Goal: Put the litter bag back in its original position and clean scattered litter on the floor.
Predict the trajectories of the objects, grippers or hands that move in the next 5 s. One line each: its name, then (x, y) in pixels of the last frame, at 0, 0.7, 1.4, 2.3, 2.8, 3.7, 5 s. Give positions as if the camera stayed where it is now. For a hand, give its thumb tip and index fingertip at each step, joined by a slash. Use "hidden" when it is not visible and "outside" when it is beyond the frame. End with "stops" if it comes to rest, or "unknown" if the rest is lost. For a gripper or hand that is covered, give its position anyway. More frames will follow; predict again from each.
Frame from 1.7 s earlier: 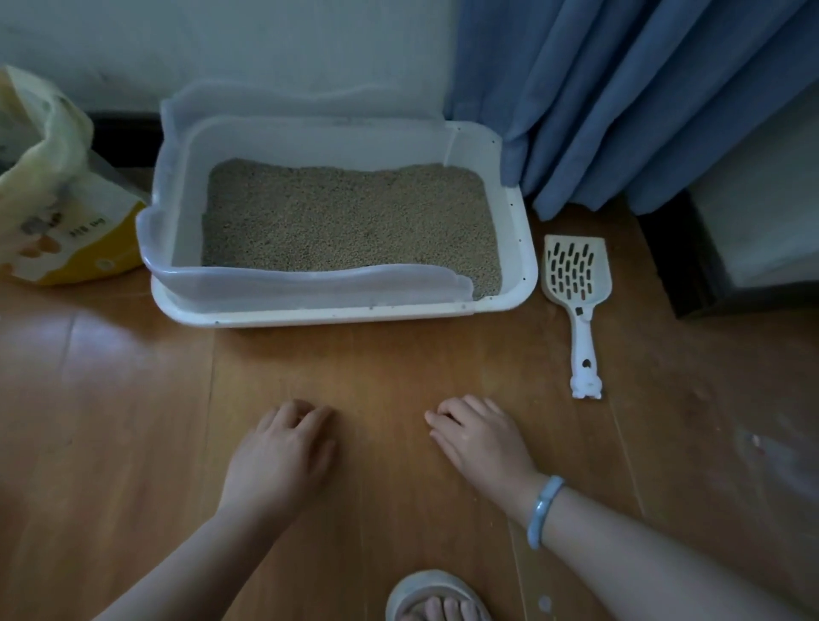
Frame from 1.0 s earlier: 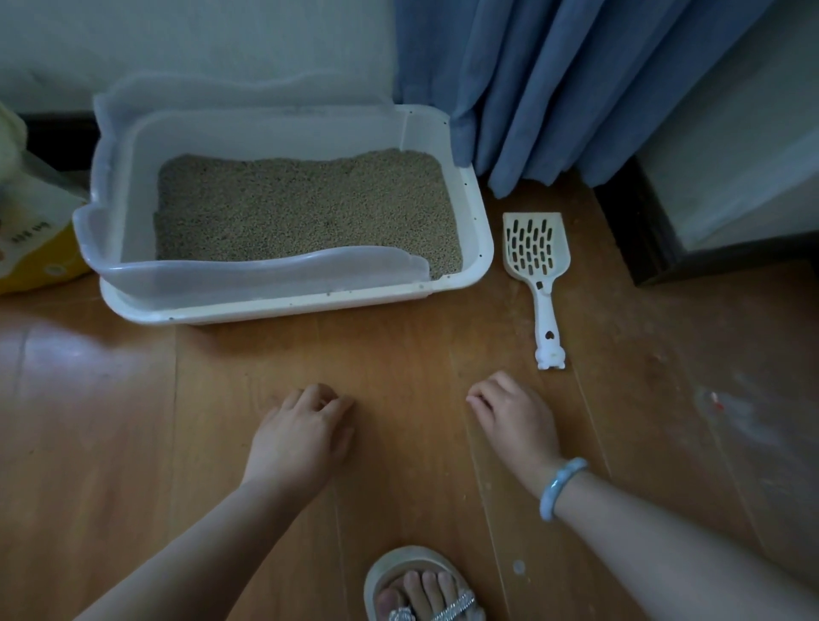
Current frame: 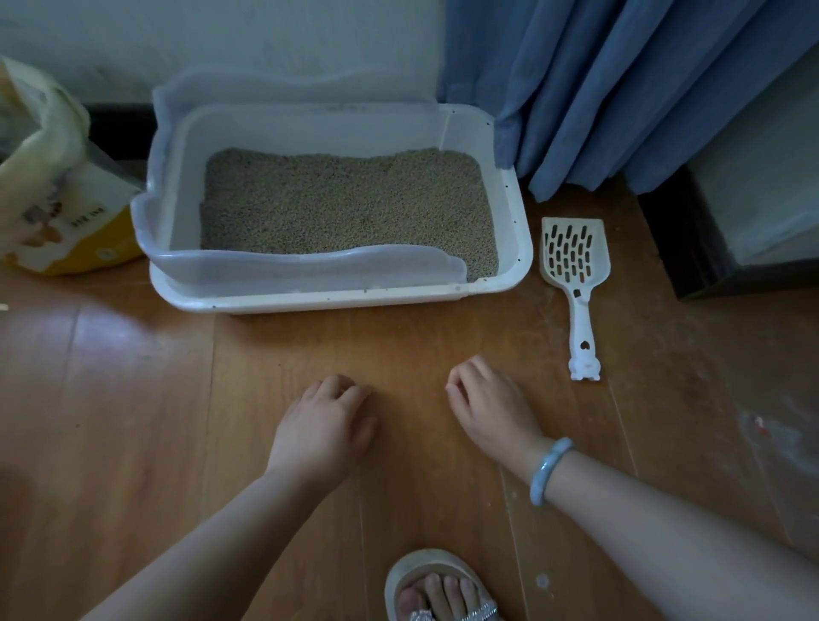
small bunch of litter granules: hidden hidden (195, 459) (234, 440) (255, 430) (238, 441) (239, 445)
left hand: (378, 410)/(374, 379) (227, 400)/(300, 381) (145, 415)/(217, 393) (193, 403)/(272, 381) (205, 384)/(279, 366) (188, 395)/(264, 376) (189, 395)/(264, 376)
right hand: (449, 381)/(452, 391) (267, 457)/(271, 445) (325, 427)/(312, 407) (235, 435)/(259, 441) (354, 352)/(347, 322) (353, 347)/(338, 320) (351, 360)/(360, 363)

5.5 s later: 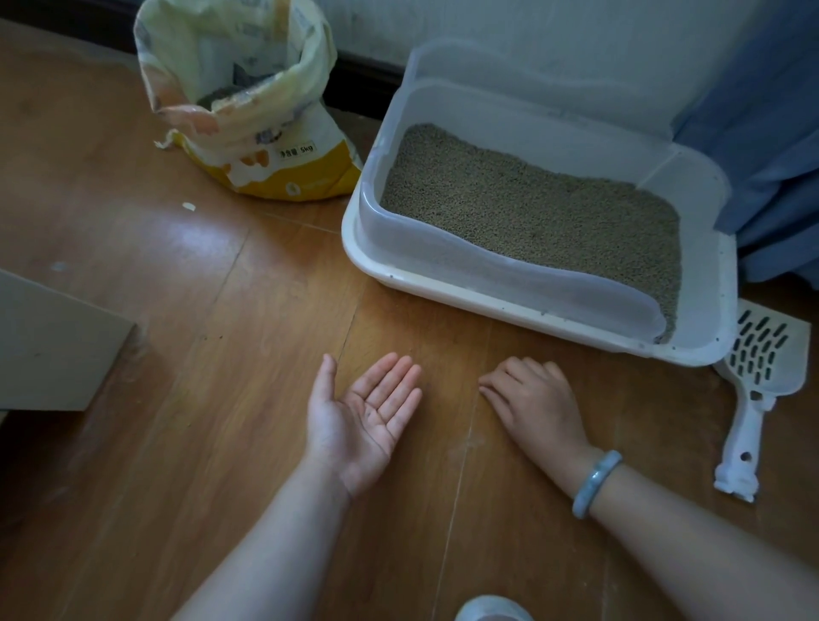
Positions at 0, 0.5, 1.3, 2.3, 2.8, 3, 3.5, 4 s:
small bunch of litter granules: (362, 417) (366, 414) (295, 419) (175, 430) (162, 436) (171, 427) (224, 402) (278, 378)
left hand: (335, 350)/(402, 358) (340, 350)/(406, 357) (258, 358)/(327, 352) (116, 382)/(193, 359) (103, 390)/(178, 363) (113, 381)/(187, 355) (217, 337)/(284, 323) (232, 325)/(302, 313)
right hand: (485, 383)/(485, 386) (485, 379)/(492, 386) (322, 364)/(320, 363) (206, 316)/(226, 320) (210, 337)/(219, 334) (213, 335)/(221, 332) (259, 375)/(276, 377) (310, 336)/(301, 330)

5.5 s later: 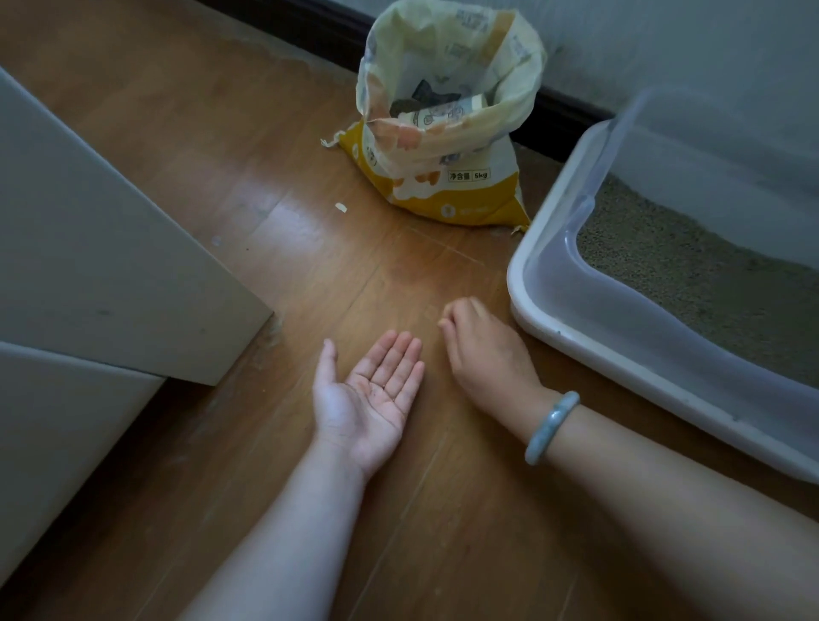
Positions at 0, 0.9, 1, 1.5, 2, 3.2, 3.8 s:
small bunch of litter granules: (370, 398) (358, 447) (355, 451) (362, 450) (391, 449) (420, 439) (413, 430)
left hand: (338, 333)/(403, 334) (328, 377)/(404, 375) (325, 381)/(401, 379) (328, 383)/(405, 379) (360, 377)/(433, 379) (393, 369)/(461, 373) (390, 362)/(456, 367)
right hand: (442, 316)/(445, 319) (544, 520)/(546, 474) (540, 522)/(540, 477) (522, 507)/(511, 467) (524, 472)/(517, 490) (566, 388)/(547, 339) (550, 382)/(527, 342)

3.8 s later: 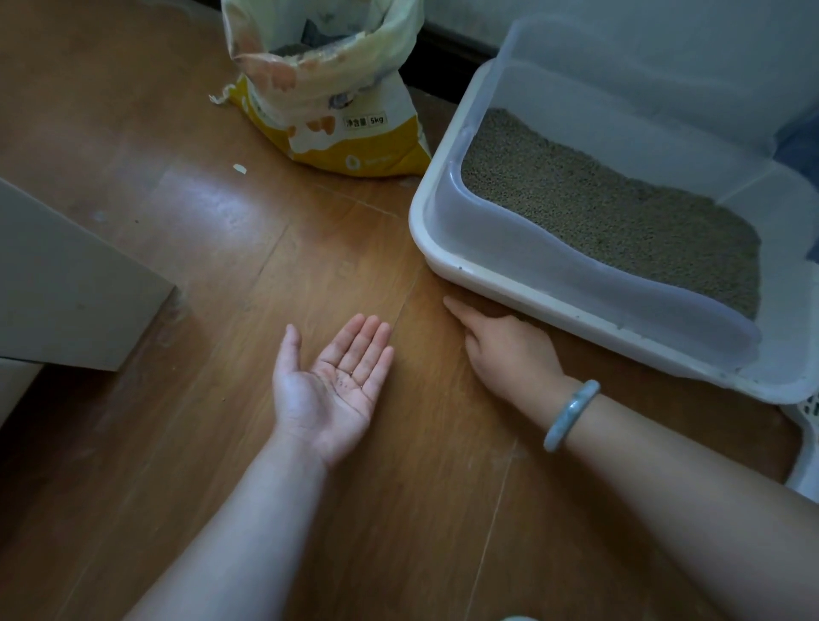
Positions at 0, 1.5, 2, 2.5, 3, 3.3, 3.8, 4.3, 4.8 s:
small bunch of litter granules: (333, 383) (346, 382) (350, 382) (351, 383) (353, 380) (348, 384) (348, 380) (361, 379) (357, 381)
left hand: (300, 319)/(371, 318) (317, 320)/(394, 319) (313, 319)/(386, 316) (313, 318)/(386, 317) (318, 316)/(390, 315) (311, 321)/(382, 317) (312, 317)/(384, 316) (321, 314)/(397, 315) (324, 319)/(400, 320)
right hand: (466, 322)/(442, 287) (360, 393)/(358, 377) (456, 326)/(459, 312) (452, 316)/(459, 318) (377, 366)/(371, 361) (475, 325)/(468, 291) (469, 337)/(461, 324) (462, 322)/(471, 330) (374, 381)/(367, 379)

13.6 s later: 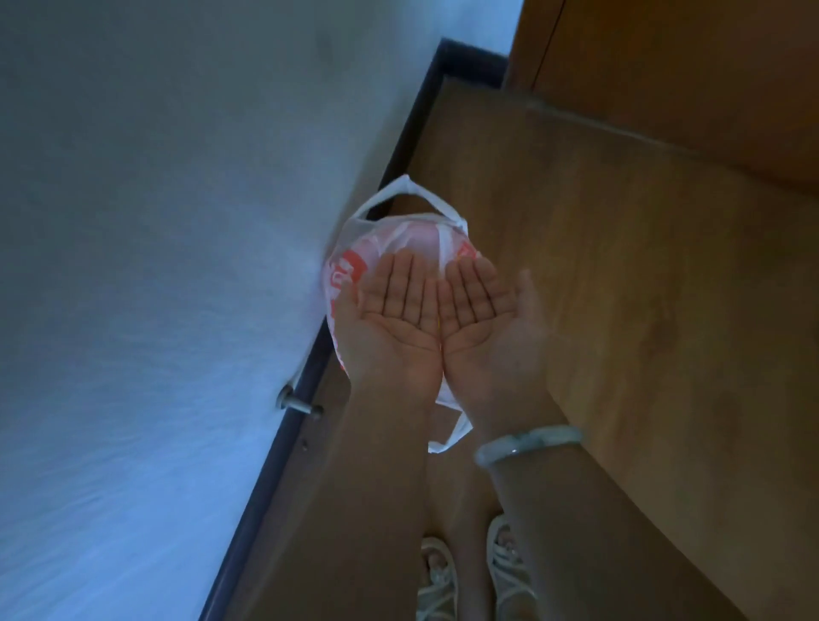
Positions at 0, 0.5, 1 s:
left hand: (360, 281)/(405, 257) (355, 275)/(390, 266) (404, 311)/(380, 258)

